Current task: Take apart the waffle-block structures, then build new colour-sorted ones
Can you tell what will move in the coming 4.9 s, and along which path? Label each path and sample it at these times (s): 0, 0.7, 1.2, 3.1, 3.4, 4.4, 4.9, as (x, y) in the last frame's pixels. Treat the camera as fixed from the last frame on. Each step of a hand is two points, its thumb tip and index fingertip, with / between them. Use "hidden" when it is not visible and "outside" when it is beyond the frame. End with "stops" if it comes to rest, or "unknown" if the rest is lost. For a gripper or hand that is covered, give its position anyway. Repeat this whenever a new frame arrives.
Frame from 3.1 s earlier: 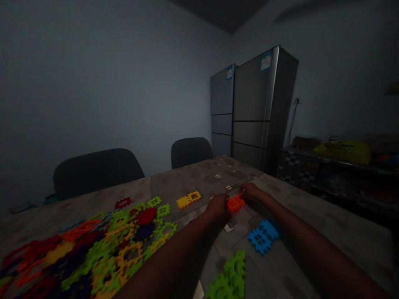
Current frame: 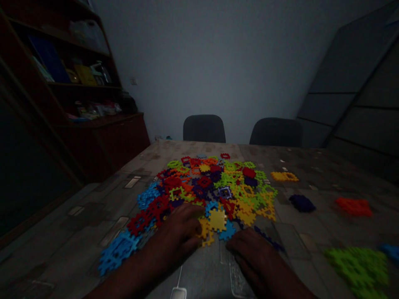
yellow window waffle block: (206, 233) (203, 245) (202, 242) hidden hidden (200, 276) (200, 276)
solid yellow waffle block: (217, 219) (214, 220) (227, 229) (243, 274) (244, 273) stops
left hand: (198, 237)/(198, 239) (189, 257)/(205, 248) (192, 254)/(208, 229) unknown
right hand: (237, 253)/(225, 252) (227, 238)/(213, 209) (231, 244)/(220, 217) (260, 291)/(237, 250) (261, 292)/(238, 253) (249, 218)/(244, 198) (249, 215)/(249, 191)

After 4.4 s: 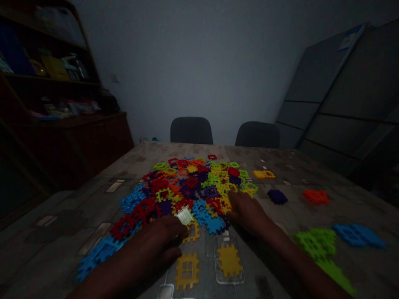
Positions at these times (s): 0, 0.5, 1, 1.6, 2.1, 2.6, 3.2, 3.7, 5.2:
solid yellow waffle block: hidden (231, 203) (231, 201) (235, 204) (231, 212) (229, 210) (229, 213) (239, 212) (227, 216)
solid lime-green waffle block: (185, 217) (185, 217) (182, 208) (182, 205) (180, 204) (181, 202) (180, 203) stops
left hand: (175, 249)/(185, 243) (167, 217)/(173, 219) (173, 217)/(178, 221) (173, 217)/(180, 219) (177, 216)/(178, 222) (177, 223)/(181, 222) (176, 217)/(178, 222) (180, 222)/(183, 229) (178, 224)/(179, 233)
right hand: (233, 213)/(228, 196) (233, 211)/(233, 189) (229, 203)/(234, 185) (236, 205)/(238, 189) (232, 221)/(232, 200) (231, 217)/(229, 197) (230, 225)/(229, 198) (239, 221)/(234, 208) (236, 219)/(221, 211)

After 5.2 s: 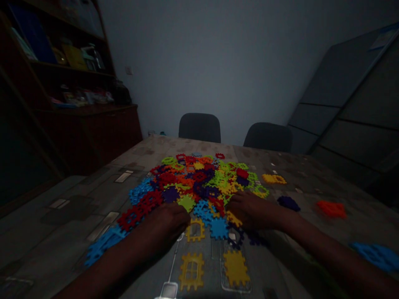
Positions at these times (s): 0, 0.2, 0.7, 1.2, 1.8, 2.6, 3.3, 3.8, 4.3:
yellow window waffle block: (192, 271) (192, 271) (192, 271) (192, 271) (192, 271) (192, 271) (192, 269) (190, 262) (194, 268)
solid yellow waffle block: (234, 218) (232, 220) (236, 214) (236, 266) (235, 274) (235, 275) stops
solid lime-green waffle block: (186, 202) (186, 202) (186, 202) (186, 202) (189, 197) (181, 199) (175, 200) stops
left hand: (184, 221)/(185, 231) (179, 213)/(181, 221) (181, 225)/(183, 231) unknown
right hand: (244, 223)/(228, 212) (242, 221)/(226, 214) (243, 228)/(234, 212) (240, 297)/(226, 250) (233, 280)/(222, 250) (229, 288)/(222, 253) outside/(221, 251) outside/(222, 252) outside/(223, 248)

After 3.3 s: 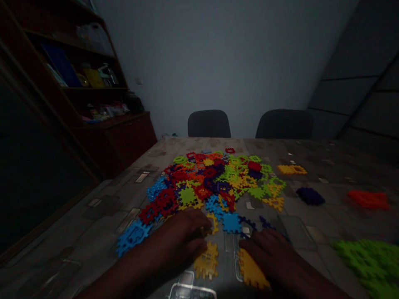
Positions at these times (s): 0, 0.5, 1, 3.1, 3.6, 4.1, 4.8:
yellow window waffle block: (206, 260) (205, 253) (208, 259) (225, 230) (233, 227) (243, 280) (243, 284)
solid yellow waffle block: (252, 269) (251, 271) (253, 270) (302, 225) (296, 179) (285, 273) (295, 292)
left hand: (202, 243)/(214, 233) (198, 273)/(211, 232) (200, 277)/(216, 237) (217, 242)/(229, 207) (230, 249)/(241, 219) (237, 298)/(245, 266) outside/(289, 262)
right hand: (253, 297)/(236, 244) (254, 298)/(236, 245) (256, 298)/(237, 242) (311, 242)/(287, 199) (299, 191)/(284, 167) (282, 271)/(261, 230) unknown

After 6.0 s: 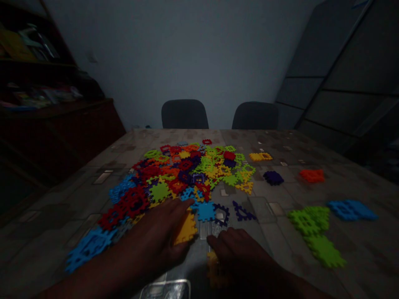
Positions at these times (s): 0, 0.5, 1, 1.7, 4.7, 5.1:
yellow window waffle block: (215, 269) (260, 220) (281, 151) (274, 161) (265, 156) hidden
solid yellow waffle block: (186, 228) (210, 200) (253, 152) (253, 154) stops
left hand: (180, 237)/(194, 204) (210, 209)/(217, 181) (255, 153)/(253, 147) (254, 155)/(253, 149) (254, 157)/(253, 152) (256, 158)/(254, 154)
right hand: (214, 266)/(207, 244) (263, 232)/(246, 194) (281, 159)/(272, 140) (274, 169)/(264, 152) (264, 159)/(261, 150) (258, 159)/(255, 155)

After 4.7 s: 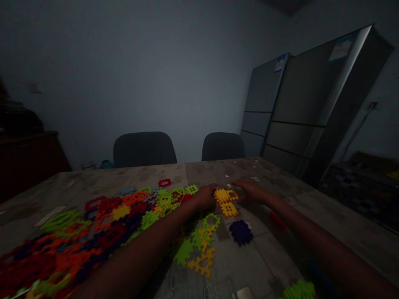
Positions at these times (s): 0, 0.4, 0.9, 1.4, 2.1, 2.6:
left hand: (221, 198)/(219, 191) (223, 200)/(221, 194) (211, 194)/(210, 187) (151, 230)/(165, 217) (112, 264)/(131, 244) (111, 275)/(132, 254)
right hand: (233, 198)/(229, 186) (227, 198)/(224, 193) (236, 198)/(226, 188) (228, 203)/(229, 196) (222, 211)/(229, 192) (220, 191)/(224, 184)

